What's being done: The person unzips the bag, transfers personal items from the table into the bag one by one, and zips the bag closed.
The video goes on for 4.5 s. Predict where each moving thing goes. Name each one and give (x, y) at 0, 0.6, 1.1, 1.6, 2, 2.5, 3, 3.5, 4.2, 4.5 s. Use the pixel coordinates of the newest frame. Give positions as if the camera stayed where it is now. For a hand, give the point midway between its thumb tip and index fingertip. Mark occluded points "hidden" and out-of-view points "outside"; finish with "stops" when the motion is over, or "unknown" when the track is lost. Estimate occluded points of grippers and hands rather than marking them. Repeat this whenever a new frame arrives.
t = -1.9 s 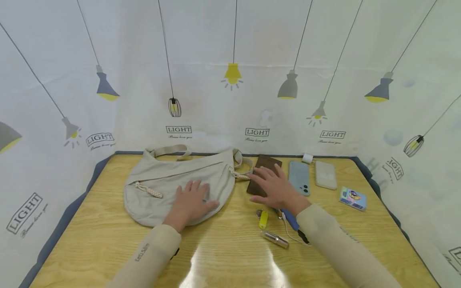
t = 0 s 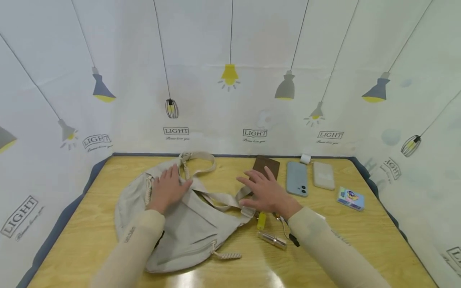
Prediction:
beige shoulder bag: (179, 220) (175, 233) (172, 232) (168, 231) (165, 231) (173, 230) (183, 227) stops
left hand: (185, 170) (207, 189) (208, 171) (215, 176) (213, 175) (207, 162) (207, 157) stops
right hand: (239, 188) (240, 187) (240, 187) (240, 187) (237, 187) (224, 174) (212, 170) (213, 169) (214, 165) (216, 164)

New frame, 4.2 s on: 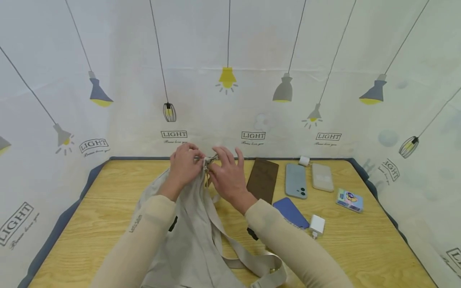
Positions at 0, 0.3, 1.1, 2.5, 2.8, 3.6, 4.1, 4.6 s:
beige shoulder bag: (184, 230) (184, 231) (185, 231) (202, 232) (202, 230) (201, 231) (200, 229) (197, 226)
left hand: (206, 159) (206, 158) (206, 159) (209, 156) (206, 166) (211, 171) (207, 166) (204, 158)
right hand: (212, 168) (214, 167) (217, 173) (218, 183) (220, 180) (218, 180) (215, 182) (213, 188)

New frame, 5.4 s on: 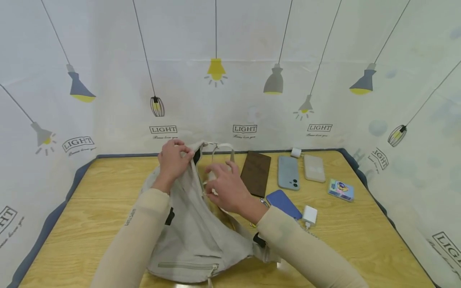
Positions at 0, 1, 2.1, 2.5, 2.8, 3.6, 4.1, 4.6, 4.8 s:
beige shoulder bag: (192, 221) (192, 220) (186, 216) (182, 217) (180, 217) (183, 208) (181, 203) stops
left hand: (195, 152) (194, 151) (195, 154) (199, 180) (198, 186) (195, 177) (192, 174) (187, 173) (187, 174)
right hand: (211, 190) (215, 198) (208, 200) (207, 199) (207, 201) (204, 203) (207, 207) (213, 217) (214, 218)

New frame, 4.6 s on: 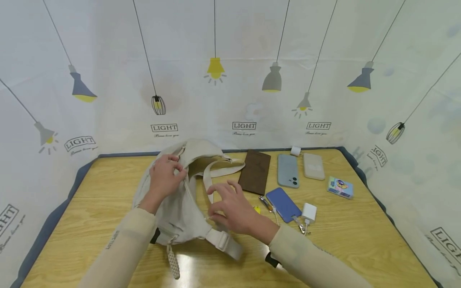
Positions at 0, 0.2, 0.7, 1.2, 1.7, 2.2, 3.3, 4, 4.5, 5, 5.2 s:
beige shoulder bag: (180, 198) (180, 198) (180, 203) (185, 206) (188, 208) (189, 211) (185, 212) (186, 215) (186, 217) (181, 215) (186, 208)
left hand: (187, 171) (187, 172) (190, 175) (194, 177) (195, 178) (198, 182) (191, 181) (193, 185) (193, 187) (191, 183) (188, 174)
right hand: (212, 214) (214, 215) (216, 196) (208, 178) (205, 173) (206, 173) (207, 173) (215, 168) (220, 168) (221, 161) (221, 162)

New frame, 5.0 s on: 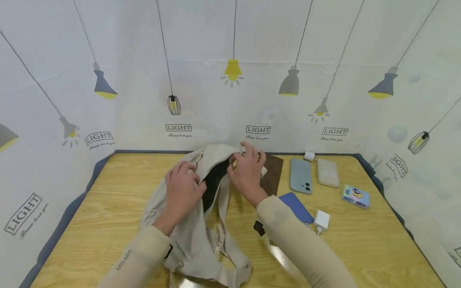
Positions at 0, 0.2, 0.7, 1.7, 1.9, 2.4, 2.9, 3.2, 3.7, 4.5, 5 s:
beige shoulder bag: (193, 214) (198, 208) (198, 204) (201, 181) (207, 186) (209, 183) (202, 172) (206, 184) (210, 184) (206, 190) (202, 194)
left hand: (204, 183) (201, 174) (201, 171) (173, 157) (189, 169) (179, 171) (155, 160) (165, 173) (180, 164) stops
right hand: (234, 162) (234, 163) (218, 183) (233, 169) (230, 167) (243, 167) (251, 163) (251, 173) (246, 172) (243, 182) (241, 186)

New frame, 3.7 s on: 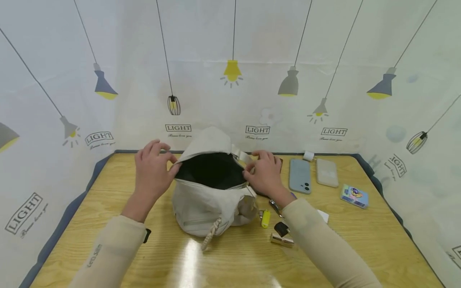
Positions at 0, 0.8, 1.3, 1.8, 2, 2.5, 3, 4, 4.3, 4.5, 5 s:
beige shoulder bag: (210, 184) (206, 190) (202, 194) (195, 200) (193, 200) (191, 200) stops
brown leather wallet: (267, 176) (267, 176) (267, 176) (267, 176) (267, 176) (267, 176) (267, 176) (257, 171) stops
right hand: (245, 172) (243, 182) (241, 185) (249, 178) (258, 174) (277, 173) (272, 179) (264, 181) (263, 182) (265, 180) (268, 175)

